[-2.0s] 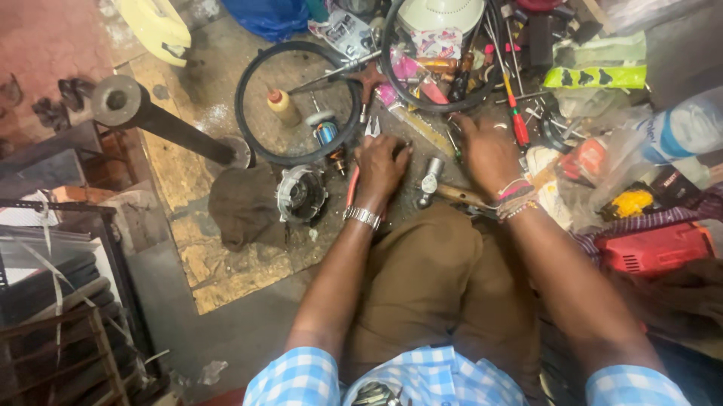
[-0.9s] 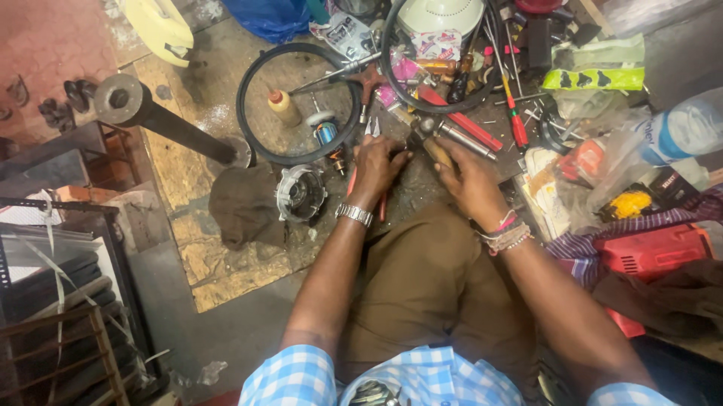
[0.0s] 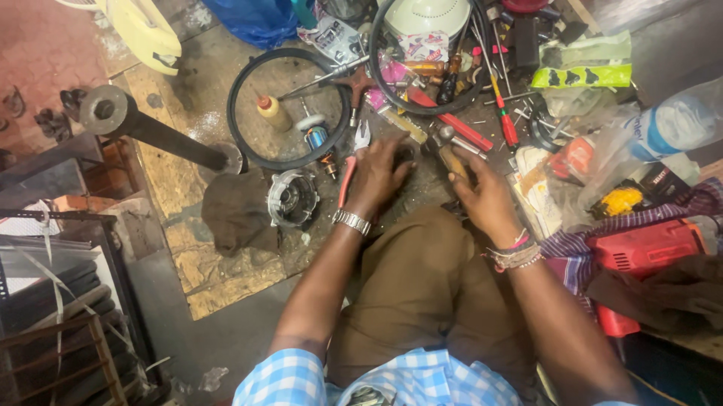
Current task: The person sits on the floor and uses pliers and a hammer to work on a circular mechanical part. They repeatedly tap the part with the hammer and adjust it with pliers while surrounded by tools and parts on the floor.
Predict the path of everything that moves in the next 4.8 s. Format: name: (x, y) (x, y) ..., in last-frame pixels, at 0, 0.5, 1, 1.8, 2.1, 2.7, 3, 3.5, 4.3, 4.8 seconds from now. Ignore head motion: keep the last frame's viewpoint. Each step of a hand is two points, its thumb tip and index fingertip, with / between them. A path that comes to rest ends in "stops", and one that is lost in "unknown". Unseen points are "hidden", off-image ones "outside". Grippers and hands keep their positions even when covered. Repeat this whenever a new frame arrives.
ball-peen hammer with wooden handle: (450, 160) (446, 164) (437, 165) (428, 165) (426, 159) (427, 160) (428, 159) (436, 152) (427, 187) (427, 187)
left hand: (410, 167)/(405, 139) (402, 167)/(400, 152) (402, 162)/(397, 155) (407, 164)/(402, 158) (408, 166)/(402, 160) (406, 166)/(403, 159) (405, 165)/(401, 158) (408, 166)/(401, 161) (402, 159)/(395, 149) (405, 157)/(403, 153)
right hand: (453, 179)/(459, 151) (449, 181)/(453, 154) (441, 182)/(443, 154) (439, 184)/(436, 155) (440, 181)/(439, 152) (440, 183)/(436, 153) (442, 180)/(438, 150) (446, 180)/(444, 149) (416, 154)/(412, 147) (449, 147)/(447, 131)

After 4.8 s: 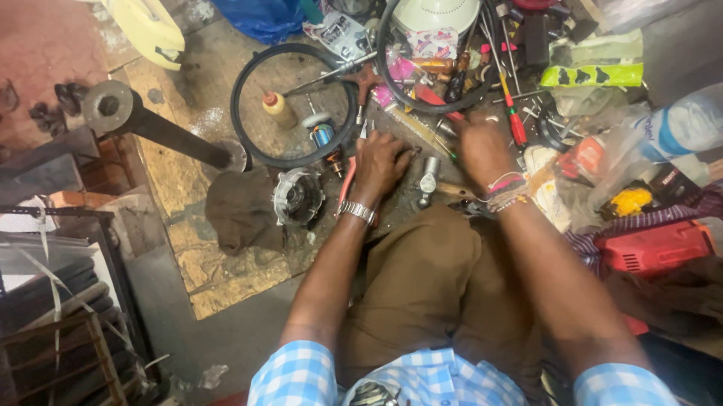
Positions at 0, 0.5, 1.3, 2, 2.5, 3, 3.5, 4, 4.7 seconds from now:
red flat chisel: (441, 105) (441, 105) (441, 105) (441, 105) (446, 108) (455, 100) (429, 121) (416, 130) (414, 130)
silver cylindrical punch: (447, 130) (475, 112) (448, 132) (452, 126) (467, 140) (467, 140) hidden hidden hidden
right hand: (454, 145)/(452, 128) (458, 128)/(475, 115) (435, 141)/(461, 111) (466, 144)/(461, 119) (474, 130)/(476, 116) (465, 83)/(486, 70) (452, 124)/(468, 109) (432, 130)/(450, 111) (428, 132)/(449, 113)

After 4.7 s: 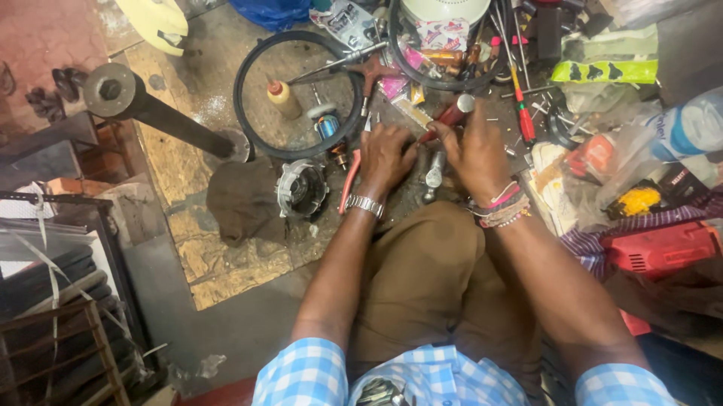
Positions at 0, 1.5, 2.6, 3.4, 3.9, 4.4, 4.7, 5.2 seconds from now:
ball-peen hammer with wooden handle: (437, 178) (437, 178) (437, 178) (437, 178) (437, 178) (437, 178) (458, 190) (599, 127)
red flat chisel: (447, 118) (446, 125) (445, 127) (449, 122) (444, 124) (439, 119) (435, 98) (434, 103)
left hand: (415, 148)/(409, 143) (419, 153)/(425, 139) (416, 152)/(418, 140) stops
right hand: (436, 125)/(458, 106) (433, 132)/(452, 111) (432, 132)/(448, 114) (435, 124)/(458, 105) (432, 129)/(450, 109) (430, 136)/(460, 93) (488, 200)/(485, 177) (588, 181)/(617, 130)

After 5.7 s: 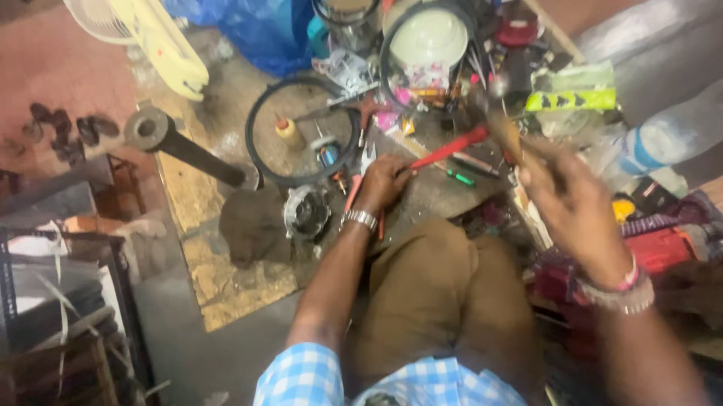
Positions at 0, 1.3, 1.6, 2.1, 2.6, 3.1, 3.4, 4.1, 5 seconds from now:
ball-peen hammer with wooden handle: (508, 138) (459, 197) (459, 197) (459, 197) (459, 197) (448, 205) (450, 205) (457, 203) (461, 205)
red flat chisel: (450, 149) (447, 150) (450, 145) (443, 123) (460, 134) stops
dark brown rag: (254, 227) (254, 227) (254, 227) (254, 227) (254, 227) (254, 227) (254, 227) (254, 227) (253, 243)
left hand: (414, 173)/(411, 168) (399, 181)/(395, 155) (405, 180)/(393, 166) (409, 179)/(398, 165) (396, 175)/(395, 162) (403, 181)/(403, 162) (405, 180)/(401, 167) (354, 188)/(347, 165) (236, 242)/(241, 234)
right hand: (522, 176)/(528, 143) (478, 143)/(463, 133) (481, 138)/(468, 129) (475, 130)/(473, 126) (465, 178)/(473, 172) (455, 225)/(466, 206) (457, 222)/(467, 206) (476, 234)/(478, 203) (474, 179)/(471, 168)

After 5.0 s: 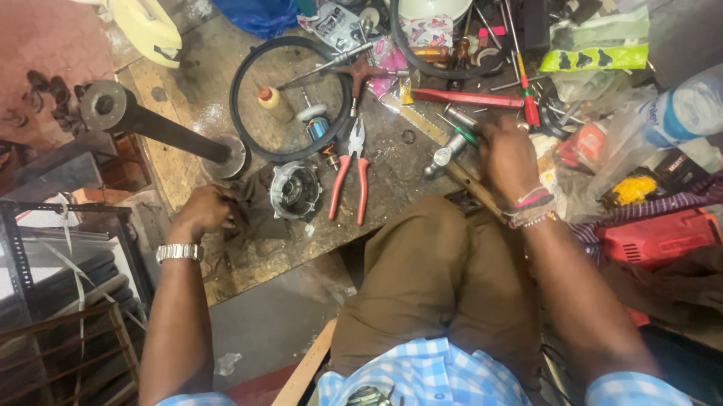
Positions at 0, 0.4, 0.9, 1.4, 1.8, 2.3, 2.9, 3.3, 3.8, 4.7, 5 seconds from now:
long screwdriver with red and yellow handle: (524, 83) (524, 83) (532, 67) (521, 71) (542, 68) (479, 170) (481, 166) (480, 158) (447, 119) hidden hidden
left hand: (229, 212)/(234, 203) (364, 170)/(368, 147) (408, 144)/(403, 109) (408, 143)/(407, 114) (409, 145)/(408, 115) (410, 140)/(409, 127) (411, 140)/(410, 126) (410, 140)/(410, 126) (406, 141)/(409, 128) (408, 149)/(414, 140) (406, 146)/(411, 137)
right hand: (484, 142)/(480, 128) (492, 124)/(491, 114) (544, 93)/(562, 75) (539, 89)/(550, 87) (553, 98)/(572, 78) (508, 189)/(509, 171) (509, 187)/(517, 175) (508, 181)/(507, 162) (480, 108)/(479, 102) (354, 10)/(365, 49) outside/(346, 12)

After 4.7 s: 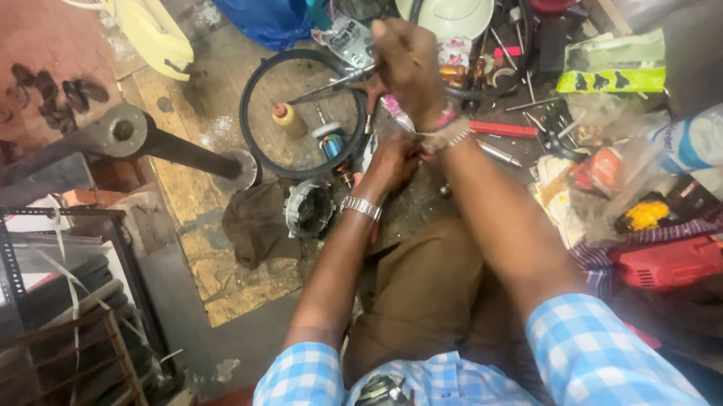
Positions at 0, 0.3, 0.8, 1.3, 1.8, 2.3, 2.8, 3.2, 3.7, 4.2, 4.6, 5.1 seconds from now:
ball-peen hammer with wooden handle: (445, 191) (445, 191) (445, 191) (472, 180) (457, 155) (445, 147) (452, 143) (443, 149) (452, 141) stops
long screwdriver with red and yellow handle: hidden hidden (549, 105) (521, 111) stops
left hand: (416, 162)/(422, 153) (414, 160)/(419, 151) (418, 154)/(416, 140) (419, 158)/(416, 141) (418, 156)/(413, 144) (418, 158)/(417, 141) (419, 158)/(415, 145) (418, 158)/(414, 144) (415, 158)/(416, 142) (415, 156)/(412, 130) (417, 157)/(417, 137) (417, 156)/(413, 143)
right hand: (380, 32)/(386, 67) (362, 2)/(368, 33) (591, 128)/(594, 122) (485, 191)/(498, 183) (460, 178)/(466, 148) (454, 174)/(454, 144) (457, 168)/(458, 138) (453, 177)/(450, 148) (458, 168)/(458, 138) stops

